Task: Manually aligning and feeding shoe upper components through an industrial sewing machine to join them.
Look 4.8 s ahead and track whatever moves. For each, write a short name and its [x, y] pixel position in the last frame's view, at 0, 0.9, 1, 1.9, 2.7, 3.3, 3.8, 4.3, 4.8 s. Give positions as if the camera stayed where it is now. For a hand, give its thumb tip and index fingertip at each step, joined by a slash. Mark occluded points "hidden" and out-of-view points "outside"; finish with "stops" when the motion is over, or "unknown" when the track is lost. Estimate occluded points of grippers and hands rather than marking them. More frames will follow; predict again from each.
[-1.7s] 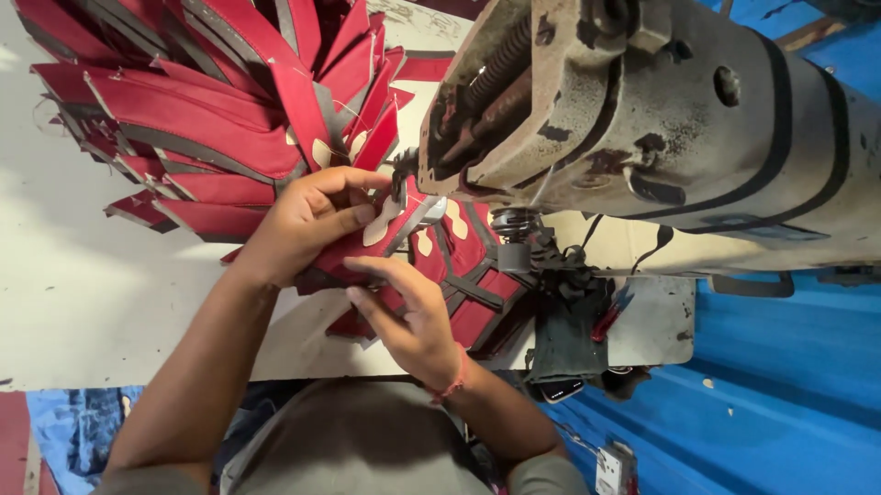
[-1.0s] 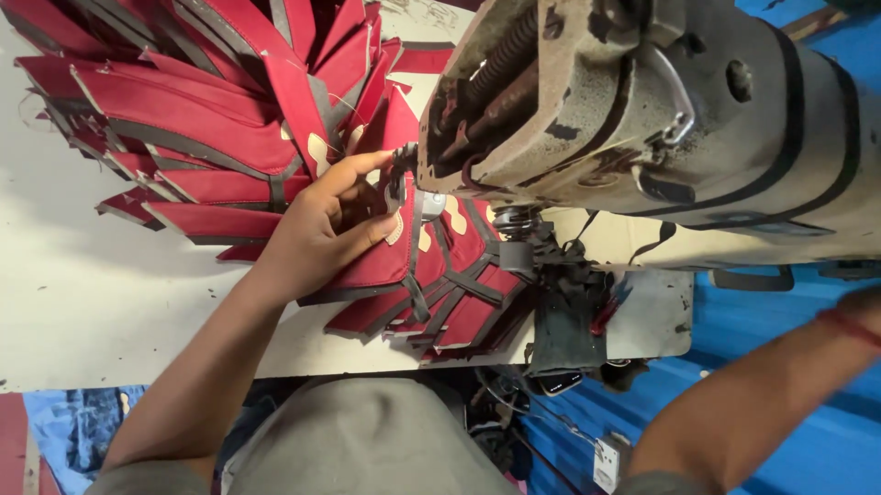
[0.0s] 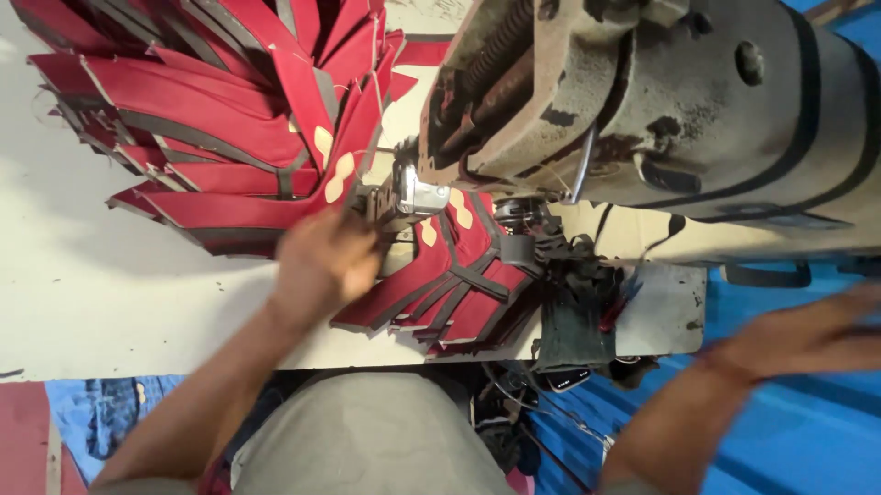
red shoe upper with grey trim: [435, 264] [438, 263] [423, 269] [404, 232] [372, 236] [402, 234] [385, 220] [389, 200] [405, 193]
left hand: [372, 254]/[370, 240] [380, 199]/[389, 195] [366, 185]/[374, 161] [374, 254]/[374, 194] [364, 227]/[373, 183] [405, 238]/[392, 196] [378, 205]/[393, 156] [384, 201]/[375, 173] [368, 204]/[364, 192]
right hand: [854, 298]/[864, 287] [475, 264]/[471, 249] [460, 264]/[453, 253] [402, 259]/[412, 245] [373, 273]/[386, 245] [442, 259]/[442, 225] [391, 262]/[408, 225] [431, 237]/[433, 207] [427, 260]/[434, 234]

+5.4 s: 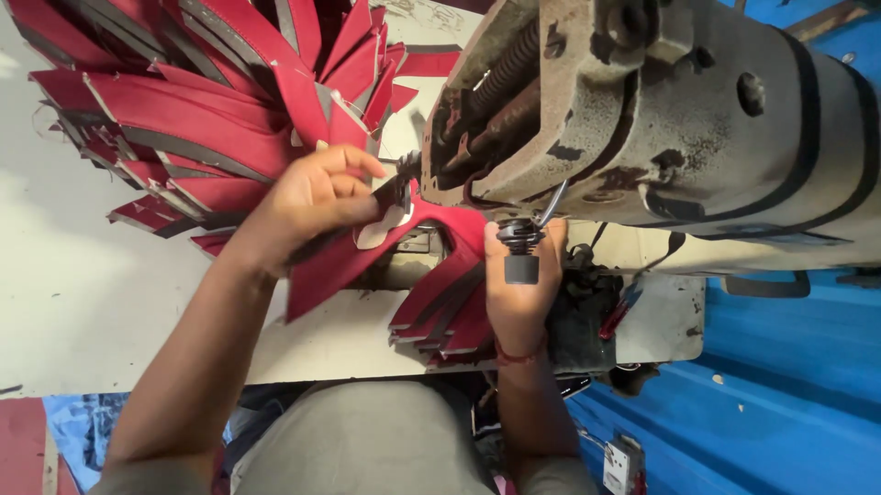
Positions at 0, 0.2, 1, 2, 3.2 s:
red shoe upper with grey trim: [406, 213] [401, 217] [390, 223] [393, 202] [399, 201]
left hand: [367, 184]/[377, 184] [379, 213]/[398, 188] [375, 227]/[384, 203] [386, 195]/[391, 179] [353, 195]/[387, 173]
right hand: [486, 231]/[505, 224] [442, 242]/[448, 221] [362, 312]/[365, 274] [387, 287]/[416, 235] [454, 234]/[470, 212]

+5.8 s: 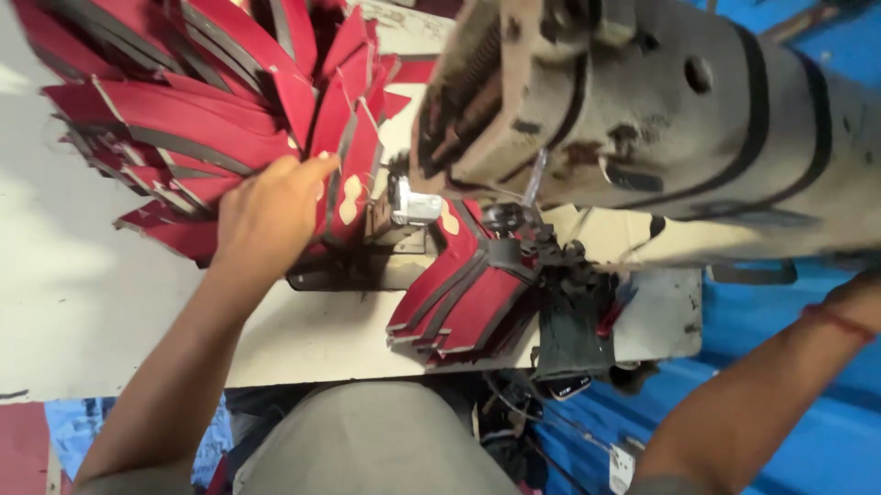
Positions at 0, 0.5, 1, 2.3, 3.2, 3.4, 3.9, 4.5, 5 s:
red shoe upper with grey trim: [337, 199] [308, 217] [308, 217] hidden hidden hidden hidden hidden hidden
red shoe upper with grey trim: [454, 254] [450, 259] [399, 292] [360, 253] [391, 253] [378, 244] [370, 232] [383, 217] [389, 214]
left hand: [319, 193]/[335, 168] [440, 297]/[421, 265] [379, 280]/[378, 266] [351, 238]/[372, 209] [387, 240]/[377, 204] [371, 225]/[378, 188] [367, 209]/[368, 180] [360, 217]/[338, 197] [322, 145]/[358, 153]

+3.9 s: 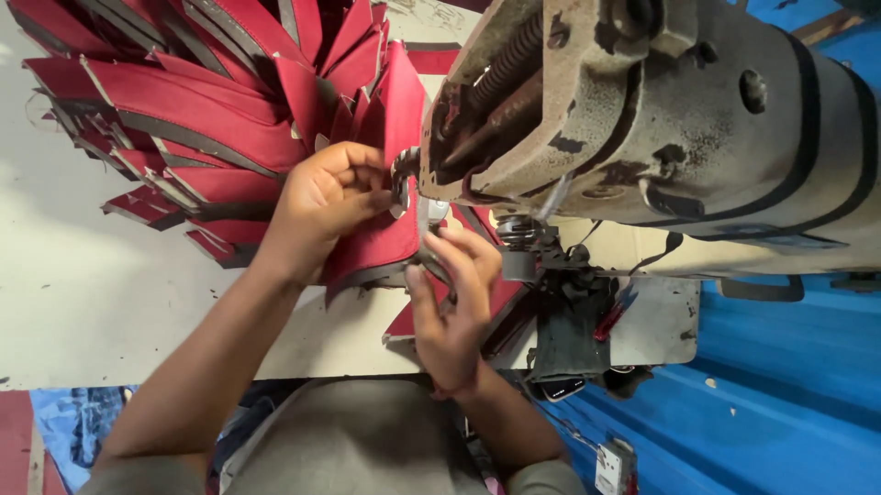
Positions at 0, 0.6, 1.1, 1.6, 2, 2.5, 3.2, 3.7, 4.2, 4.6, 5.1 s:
red shoe upper with grey trim: [390, 220] [402, 205] [406, 202] [398, 214] [390, 223] [406, 208] [392, 208] [395, 187] [389, 179] [391, 178] [419, 213]
left hand: [385, 195]/[387, 165] [377, 204]/[355, 182] [338, 126]/[375, 136] [371, 221]/[380, 193] [369, 221]/[381, 211] [394, 232]/[384, 217] [385, 189]/[402, 176] [376, 193]/[372, 179] [395, 246]/[365, 192] [421, 256]/[375, 187] [348, 149]/[338, 101]
right hand: [410, 268]/[429, 231] [397, 290]/[398, 260] [413, 283]/[411, 258] [432, 279]/[441, 255] [353, 311]/[360, 269] [450, 283]/[452, 246] [365, 291]/[401, 238] [439, 267]/[435, 217] [465, 234]/[458, 211] [465, 229]/[458, 207] [464, 241]/[481, 216]

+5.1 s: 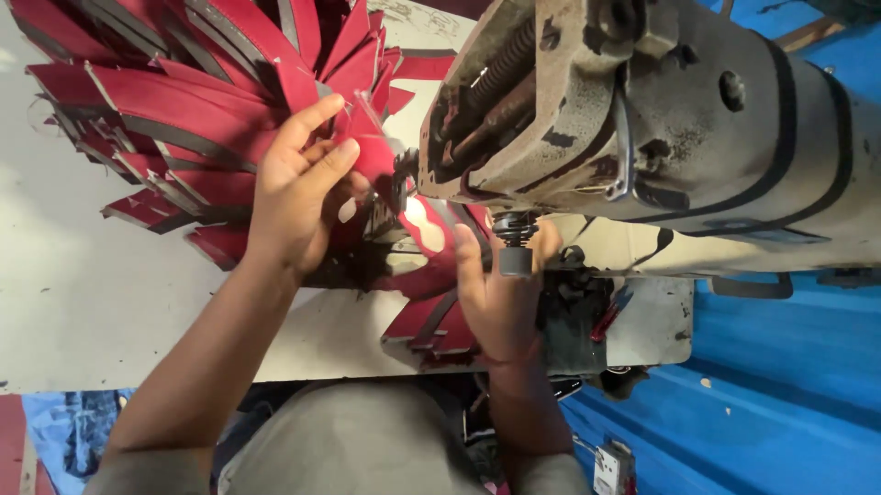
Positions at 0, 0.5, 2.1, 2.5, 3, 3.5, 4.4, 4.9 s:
red shoe upper with grey trim: [416, 213] [382, 248] [337, 178] [322, 188] [322, 188] [322, 188] hidden hidden
red shoe upper with grey trim: [463, 251] [463, 251] [463, 251] [471, 259] [432, 285] [395, 252] [392, 240] [409, 232]
left hand: [346, 151]/[336, 105] [375, 227]/[390, 193] [369, 189]/[359, 187] [453, 304]/[446, 267] [379, 233]/[374, 223] [381, 249]/[390, 211] [380, 237]/[393, 189] [401, 229]/[384, 179]
right hand: [460, 239]/[476, 215] [361, 303]/[366, 269] outside [474, 269]/[501, 237] [453, 289]/[453, 264] [394, 303]/[403, 256] [400, 288]/[416, 244] [438, 261]/[440, 231]

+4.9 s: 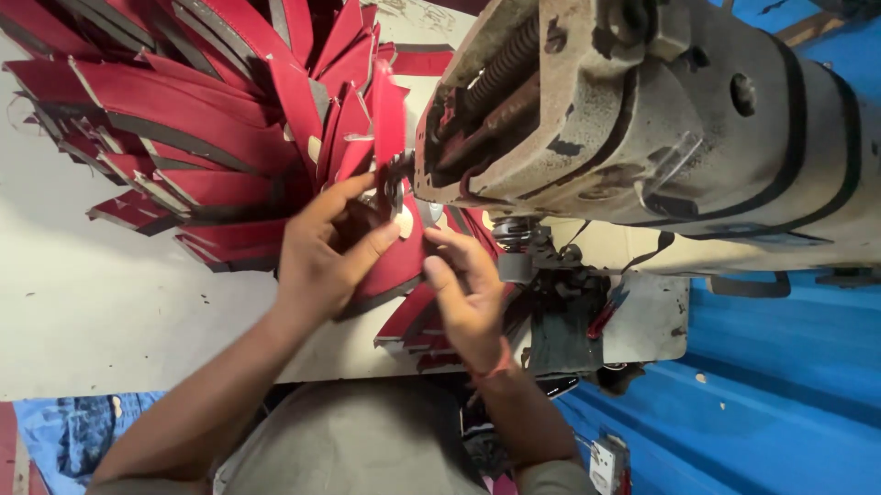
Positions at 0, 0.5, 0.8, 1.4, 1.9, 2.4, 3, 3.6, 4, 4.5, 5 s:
red shoe upper with grey trim: [399, 237] [383, 224] [391, 209] [396, 201] [391, 221] [384, 228] [398, 203] [388, 204] [382, 178] [400, 179] [403, 251]
left hand: [392, 231]/[374, 180] [376, 204]/[389, 165] [375, 208]/[361, 165] [351, 186]/[327, 128] [361, 223]/[380, 195] [361, 239]/[375, 217] [393, 237]/[376, 211] [377, 202]/[387, 176] [380, 211]/[358, 184] [389, 252]/[370, 191] [351, 206]/[356, 176]
right hand: [430, 263]/[432, 233] [403, 265]/[409, 229] [433, 239]/[442, 215] [396, 286]/[394, 262] [466, 261]/[472, 242] [352, 317]/[355, 281] [433, 285]/[437, 251] [382, 292]/[403, 238] [451, 254]/[434, 216] [411, 273]/[423, 228] [425, 266]/[427, 233]

